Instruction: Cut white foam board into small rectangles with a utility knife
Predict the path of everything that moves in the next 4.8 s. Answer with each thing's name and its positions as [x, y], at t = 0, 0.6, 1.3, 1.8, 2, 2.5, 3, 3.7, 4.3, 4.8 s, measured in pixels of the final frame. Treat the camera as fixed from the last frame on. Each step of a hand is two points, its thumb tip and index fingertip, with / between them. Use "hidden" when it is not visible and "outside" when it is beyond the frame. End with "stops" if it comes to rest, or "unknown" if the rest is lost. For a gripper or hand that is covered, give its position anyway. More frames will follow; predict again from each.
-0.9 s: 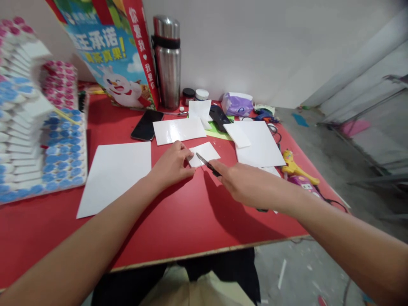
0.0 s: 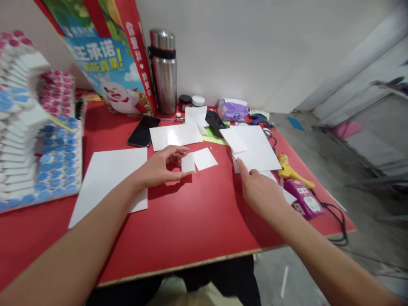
green and black utility knife: [242, 172] [243, 193] stops
small white foam rectangle: [187, 163] [183, 162] [162, 153] [162, 151] [163, 151] [163, 149] [163, 149] [163, 149] [163, 149] [169, 147]
small white foam rectangle: hidden hidden [179, 164] [179, 164] [178, 165] [194, 161] [190, 153] [193, 156] [195, 152] [196, 154]
white foam board piece: [205, 159] [202, 159] [202, 159] [202, 159] [202, 160] [204, 156] [207, 150] stops
left hand: [188, 174]/[188, 151] [186, 174]/[186, 153] [163, 163]/[164, 143] [184, 176]/[182, 146] [185, 175]/[186, 149] [194, 173]/[203, 140] [185, 155]/[185, 146] [166, 144]/[167, 130] [167, 156]/[164, 127] [174, 156]/[172, 125]
right hand: [249, 181]/[241, 159] [209, 152]/[199, 139] [211, 169]/[199, 147] [211, 169]/[199, 148] [211, 169]/[199, 148] [200, 155]/[201, 155] [197, 158]/[197, 159] [197, 164]/[202, 165] [199, 162]/[202, 161] [200, 160]/[204, 161]

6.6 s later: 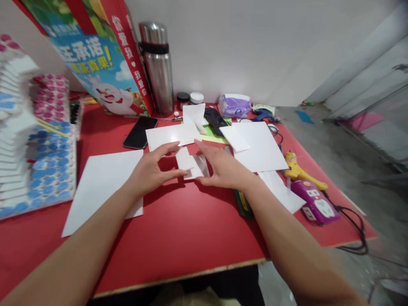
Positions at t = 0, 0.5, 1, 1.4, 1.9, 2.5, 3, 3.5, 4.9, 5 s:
small white foam rectangle: [185, 159] [186, 168] [188, 162] [183, 161] [181, 161] [181, 162] [183, 161] [184, 163] [188, 164] [189, 164]
white foam board piece: [198, 167] [198, 166] [198, 155] [193, 159] [191, 160] [191, 161] [193, 160] [193, 162] [197, 159] [197, 159]
left hand: [186, 172]/[180, 142] [189, 180]/[190, 159] [191, 172]/[190, 144] [181, 154]/[186, 145] [186, 161]/[187, 145] [191, 172]/[189, 146] [189, 167]/[189, 144] [184, 161]/[188, 146] [193, 173]/[187, 166] [192, 173]/[187, 166]
right hand: [199, 179]/[193, 140] [198, 179]/[191, 141] [191, 163]/[192, 157] [193, 165]/[189, 159] [193, 165]/[188, 161] [193, 166]/[188, 161] [195, 165]/[190, 160] [196, 167]/[190, 162] [191, 166]/[190, 161] [192, 166]/[190, 161]

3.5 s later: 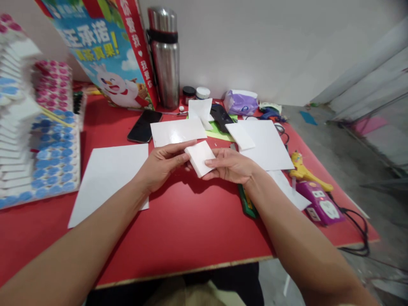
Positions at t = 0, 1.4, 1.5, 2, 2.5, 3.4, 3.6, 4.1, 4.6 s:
green and black utility knife: [245, 199] [245, 199] [245, 199] [245, 199] [243, 181] [216, 167] [213, 167] [209, 168] [218, 185]
left hand: [191, 156]/[195, 142] [198, 170]/[193, 162] [198, 170]/[193, 162] [198, 169]/[195, 158] [197, 171]/[193, 164] stops
right hand: [204, 163]/[196, 158] [198, 162]/[197, 157] [198, 163]/[196, 157] [200, 155]/[205, 160] [231, 180]/[243, 172] [219, 170]/[207, 152] [219, 173]/[206, 154] [220, 177]/[206, 159] [237, 198]/[214, 169]

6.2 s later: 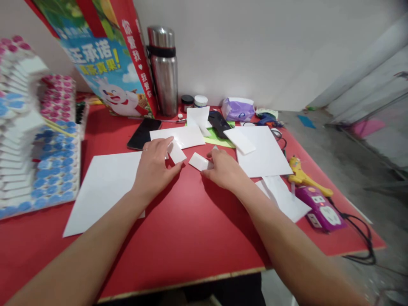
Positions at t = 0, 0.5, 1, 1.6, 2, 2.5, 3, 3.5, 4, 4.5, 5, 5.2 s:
small white foam rectangle: [177, 152] [172, 149] [182, 151] [176, 153] [190, 161] [189, 163] [189, 162] [188, 168] [189, 167] [188, 165] [191, 163] [192, 163]
white foam board piece: [199, 162] [200, 155] [198, 157] [202, 154] [196, 158] [193, 161] [193, 161] [192, 167] [193, 166] [191, 164] [194, 162] [195, 162]
small white foam rectangle: [178, 155] [174, 152] [184, 154] [179, 156] [180, 164] stops
left hand: [182, 160]/[176, 139] [177, 157]/[170, 138] [185, 161]/[180, 137] [182, 162]/[179, 140] [195, 172]/[194, 146] [194, 175]/[195, 156] [188, 155]/[190, 144] [187, 159]/[190, 149] [188, 155]/[190, 149] [190, 160]/[191, 146] [196, 172]/[193, 147] [199, 176]/[195, 151]
right hand: [205, 169]/[208, 161] [204, 160]/[207, 159] [200, 160]/[205, 160] [205, 155]/[209, 156] [198, 160]/[203, 162] [193, 159]/[199, 167] [195, 162]/[197, 166] [195, 168]/[200, 170] [194, 165]/[195, 171] [193, 165]/[197, 170] [193, 164]/[199, 166] [193, 164]/[201, 166]

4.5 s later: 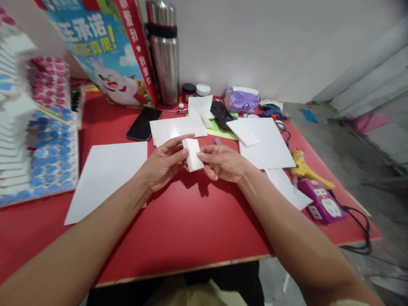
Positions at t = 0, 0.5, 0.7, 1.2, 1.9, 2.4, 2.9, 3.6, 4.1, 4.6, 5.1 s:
green and black utility knife: [218, 142] [218, 142] [218, 142] [218, 142] [218, 142] [218, 142] [218, 142] [234, 168] [217, 144] stops
small white foam rectangle: [191, 156] [193, 153] [195, 153] [196, 152] [197, 156] [197, 157] [196, 161] [199, 161] [198, 161] [195, 158] [195, 158]
white foam board piece: [194, 155] [197, 153] [197, 153] [199, 152] [199, 154] [199, 155] [200, 160] [202, 160] [200, 160] [197, 157] [197, 156]
left hand: [192, 150]/[193, 136] [199, 163]/[195, 138] [201, 167]/[198, 141] [202, 167]/[200, 143] [197, 166]/[197, 156] [199, 167]/[195, 159] [200, 171]/[194, 162] [205, 169]/[196, 161] [199, 168]/[195, 162] [194, 169]/[196, 162] [191, 167]/[195, 162]
right hand: [196, 155]/[200, 161] [196, 155]/[201, 157] [195, 155]/[203, 157] [197, 152]/[202, 157] [197, 156]/[203, 160] [198, 158]/[200, 164] [217, 142]/[223, 156] [233, 177]/[239, 170] [208, 164]/[213, 164] [193, 165]/[199, 157] [193, 163]/[199, 153]

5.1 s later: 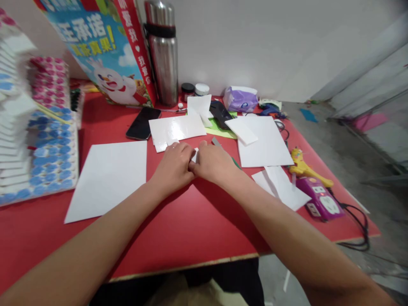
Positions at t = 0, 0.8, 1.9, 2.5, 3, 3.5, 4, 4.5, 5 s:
green and black utility knife: [233, 162] [233, 162] [231, 157] [218, 163] [216, 166] [224, 176] [235, 196] [235, 149] [220, 134]
small white foam rectangle: [194, 156] hidden [201, 159] [201, 159] [200, 159] [200, 159] [200, 159] [201, 151] [199, 146]
white foam board piece: [196, 155] hidden [203, 158] [203, 158] [203, 159] [203, 159] [202, 160] [204, 152] [204, 148]
left hand: [190, 166]/[194, 161] [195, 166]/[194, 160] [206, 167]/[197, 160] [204, 168]/[197, 162] [204, 168]/[196, 163] [205, 168]/[196, 162] [204, 168]/[196, 163] [202, 164]/[195, 136] [198, 160]/[192, 132]
right hand: [192, 161]/[199, 151] [192, 154]/[195, 151] [236, 167]/[234, 154] [217, 167]/[215, 156] [228, 173]/[210, 153] [234, 183]/[218, 163] [257, 219]/[231, 185] [241, 159]/[239, 139] [206, 142]/[203, 145]

